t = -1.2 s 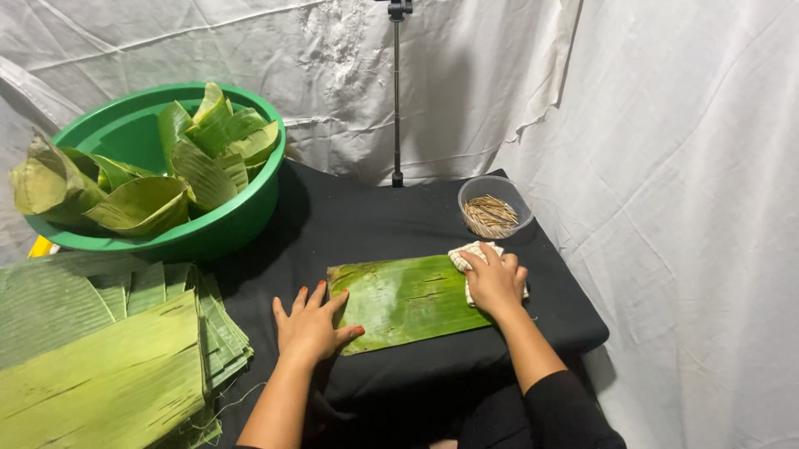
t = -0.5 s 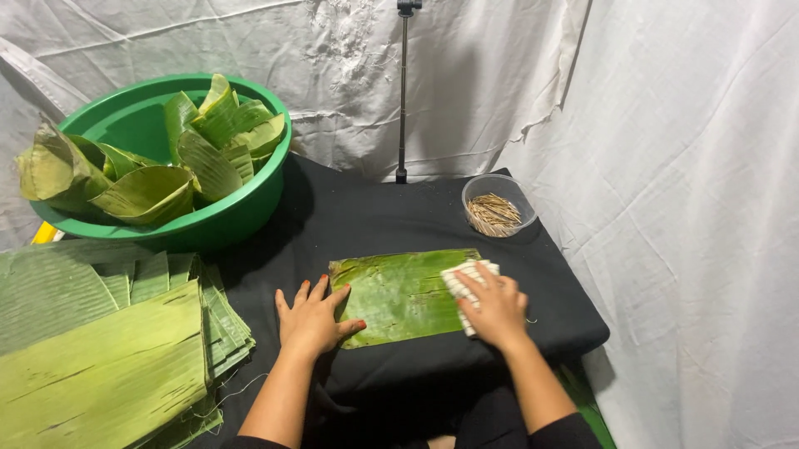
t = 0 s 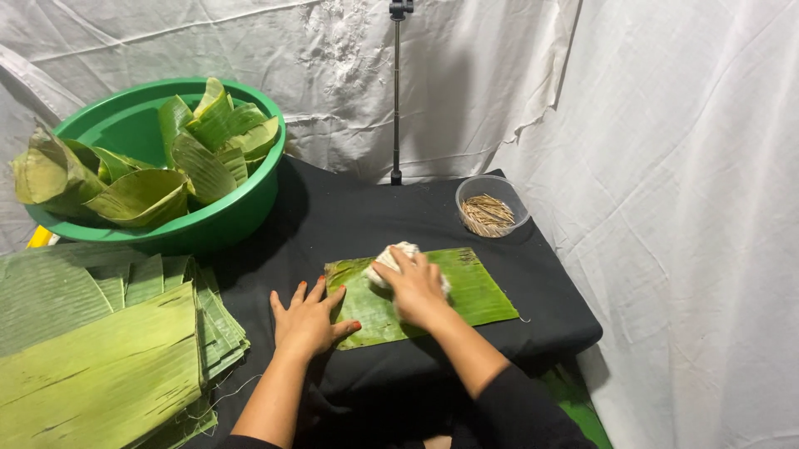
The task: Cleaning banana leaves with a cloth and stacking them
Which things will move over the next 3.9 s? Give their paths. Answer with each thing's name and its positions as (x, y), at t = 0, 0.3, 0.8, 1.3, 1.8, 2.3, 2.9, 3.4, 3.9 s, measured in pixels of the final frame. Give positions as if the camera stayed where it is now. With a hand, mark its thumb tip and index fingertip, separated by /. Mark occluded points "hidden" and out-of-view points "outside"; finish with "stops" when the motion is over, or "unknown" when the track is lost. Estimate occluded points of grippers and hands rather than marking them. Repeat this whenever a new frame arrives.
white checkered cloth: (402, 271) (446, 261) (421, 287) (498, 286) (533, 271) (533, 271) (543, 276) stops
left hand: (355, 321)/(343, 290) (363, 326)/(340, 289) (357, 321)/(341, 290) (358, 321)/(339, 289) (338, 311)/(334, 279) (322, 305)/(314, 267) (323, 304)/(328, 293) (321, 294)/(327, 285) (325, 296)/(331, 287)
right hand: (399, 282)/(376, 268) (436, 265)/(428, 246) (410, 300)/(396, 282) (490, 295)/(478, 274) (521, 277)/(513, 258) (520, 277)/(514, 258) (489, 274)/(489, 266) (487, 276)/(486, 272) (487, 282)/(490, 262)

